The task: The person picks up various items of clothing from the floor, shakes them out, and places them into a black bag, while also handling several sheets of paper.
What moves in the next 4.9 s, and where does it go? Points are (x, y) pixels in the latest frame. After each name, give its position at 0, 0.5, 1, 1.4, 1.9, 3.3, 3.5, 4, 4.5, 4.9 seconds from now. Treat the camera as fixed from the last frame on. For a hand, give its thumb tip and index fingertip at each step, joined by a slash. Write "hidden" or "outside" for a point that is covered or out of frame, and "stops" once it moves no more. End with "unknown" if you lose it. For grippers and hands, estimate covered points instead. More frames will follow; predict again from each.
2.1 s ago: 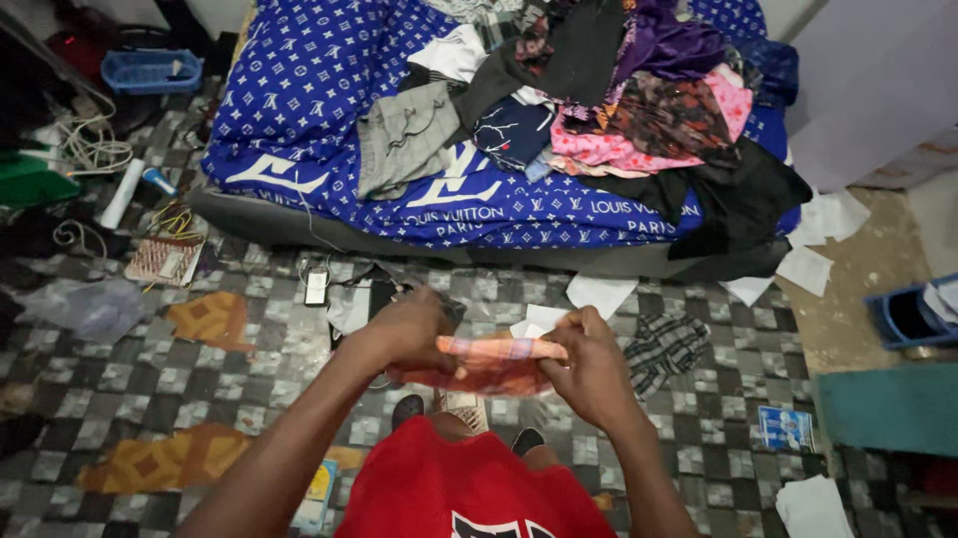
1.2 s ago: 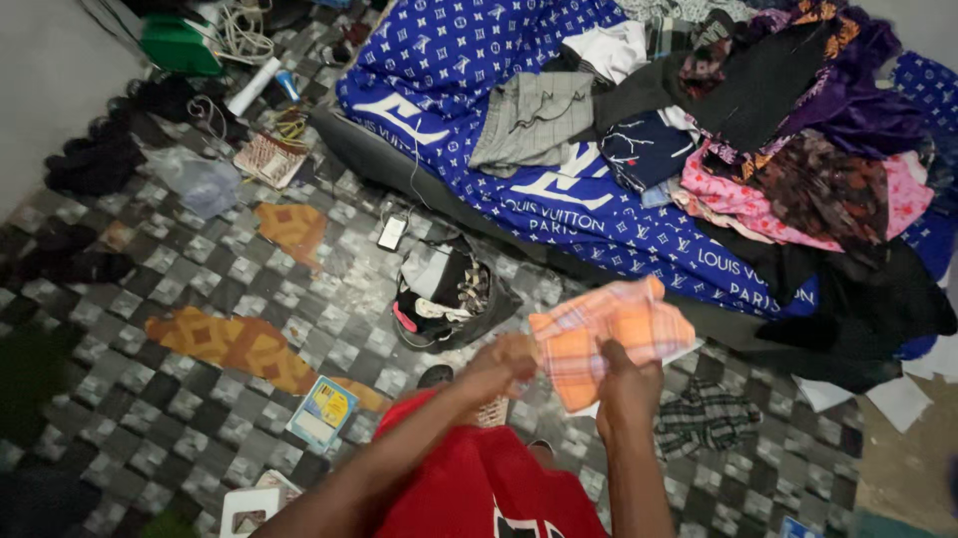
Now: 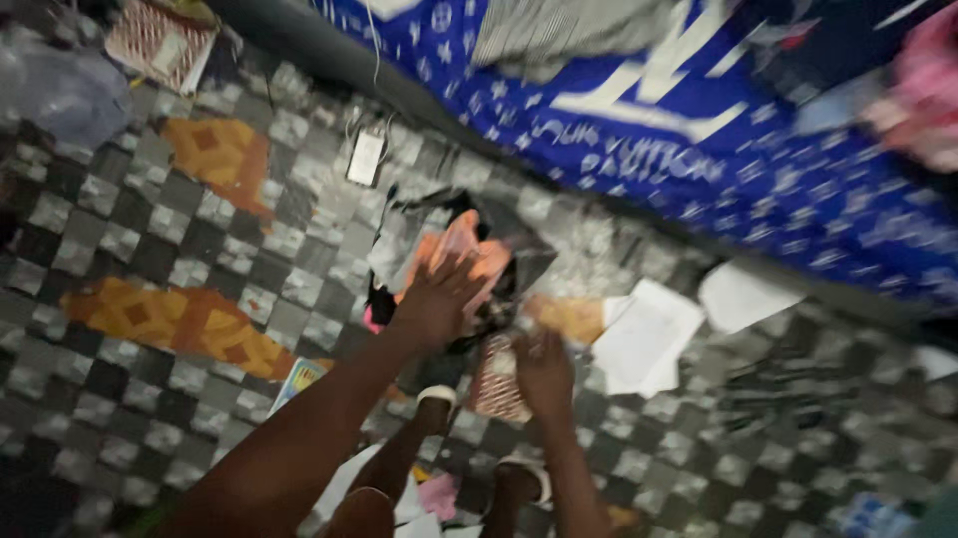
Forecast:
orange plaid shorts: (461, 262) (456, 235) (463, 227) (476, 236) (479, 233) stops
black and grey plaid shorts: (793, 395) (793, 395) (793, 395) (793, 395) (793, 395) (793, 395) (793, 395) (793, 395) (774, 347) outside
black bag of clothes: (464, 272) (463, 238) (457, 239) (461, 246) (467, 250) (447, 196) stops
left hand: (466, 308)/(481, 268) (493, 271)/(506, 241) (417, 221)/(408, 199) (396, 225)/(387, 233) (386, 230)/(383, 230) outside/(937, 458) outside outside (953, 374)/(928, 378) outside
right hand: (517, 338)/(535, 333) (522, 277)/(521, 287) (450, 262)/(447, 221) (421, 262)/(405, 218) (427, 250)/(411, 217) outside outside (917, 423)/(898, 410) (847, 339)/(830, 338) outside

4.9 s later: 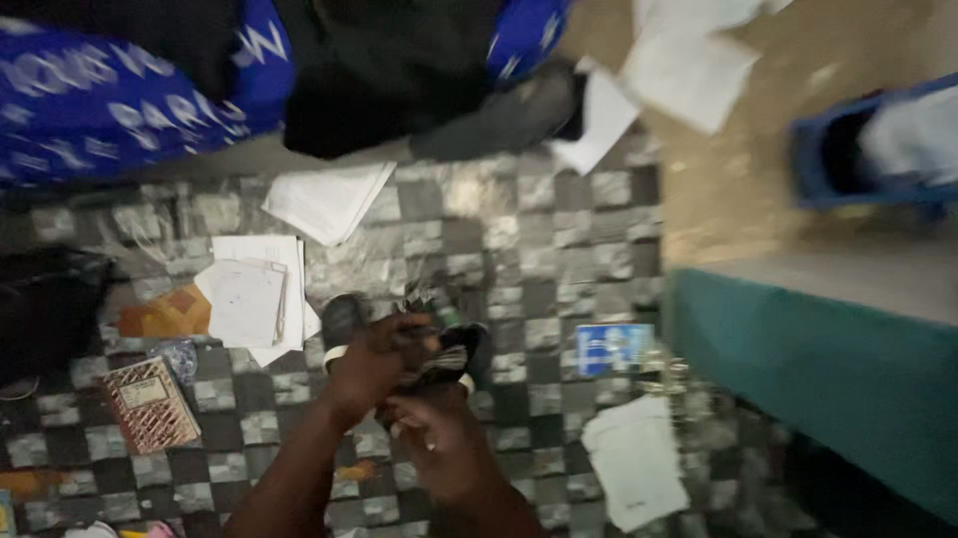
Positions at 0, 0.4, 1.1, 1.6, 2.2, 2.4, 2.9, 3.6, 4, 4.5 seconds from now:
black and grey plaid shorts: (442, 347) (411, 431) outside outside outside outside outside outside outside outside
left hand: (438, 357)/(435, 323) outside outside outside outside outside outside outside outside outside
right hand: (405, 422)/(398, 401) (463, 444)/(480, 377) outside outside unknown

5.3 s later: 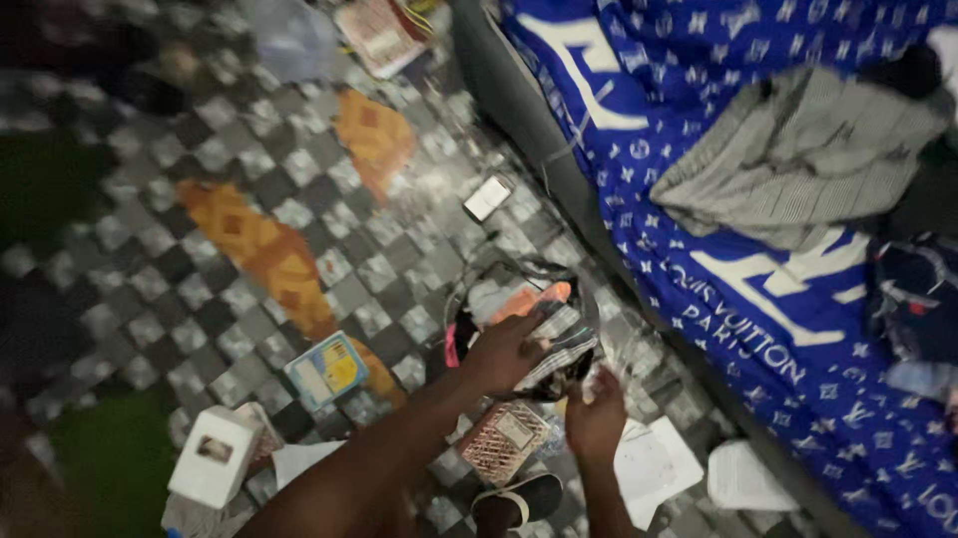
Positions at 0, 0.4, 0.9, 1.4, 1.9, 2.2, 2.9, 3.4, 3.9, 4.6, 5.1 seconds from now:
orange plaid shorts: (524, 303) (524, 303) (524, 303) (524, 303) (542, 349) (580, 421) outside outside outside outside outside
black and grey plaid shorts: (557, 341) (560, 318) (570, 323) (586, 339) (589, 342) (623, 436) outside outside outside outside outside
black bag of clothes: (521, 326) (525, 301) (540, 303) (551, 331) (564, 333) (595, 409) outside outside outside outside outside
left hand: (542, 349)/(541, 313) (570, 345)/(583, 312) (590, 340)/(586, 312) (589, 313)/(601, 248) (592, 297)/(580, 278) (576, 371)/(552, 357) outside outside outside outside outside
right hand: (569, 383)/(601, 367) (595, 335)/(598, 346) (604, 357)/(612, 353) (523, 371)/(519, 375) (553, 387)/(544, 392) (630, 487)/(620, 481) outside outside outside outside outside

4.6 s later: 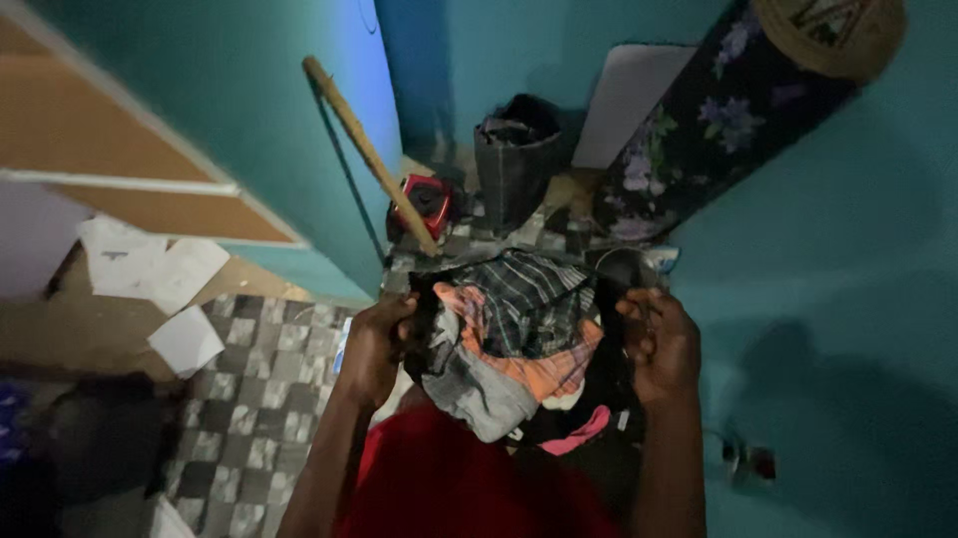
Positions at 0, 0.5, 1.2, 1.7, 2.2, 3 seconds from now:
orange plaid shorts: (516, 359) (450, 264) (430, 207) (447, 135) (453, 117) (444, 112)
black and grey plaid shorts: (527, 302) (428, 220) (405, 176) (419, 98) (433, 83) (402, 107)
black bag of clothes: (516, 348) (440, 251) (418, 201) (438, 130) (451, 112) (423, 133)
left hand: (405, 303)/(404, 320) (356, 273)/(352, 293) (368, 217)/(377, 223) (393, 151)/(389, 142) (435, 155)/(427, 144) (353, 196)/(357, 172)
right hand: (662, 293)/(639, 297) (519, 169)/(507, 184) (458, 137)/(457, 145) (491, 73)/(487, 74) (490, 79)/(487, 68) (514, 70)/(498, 65)

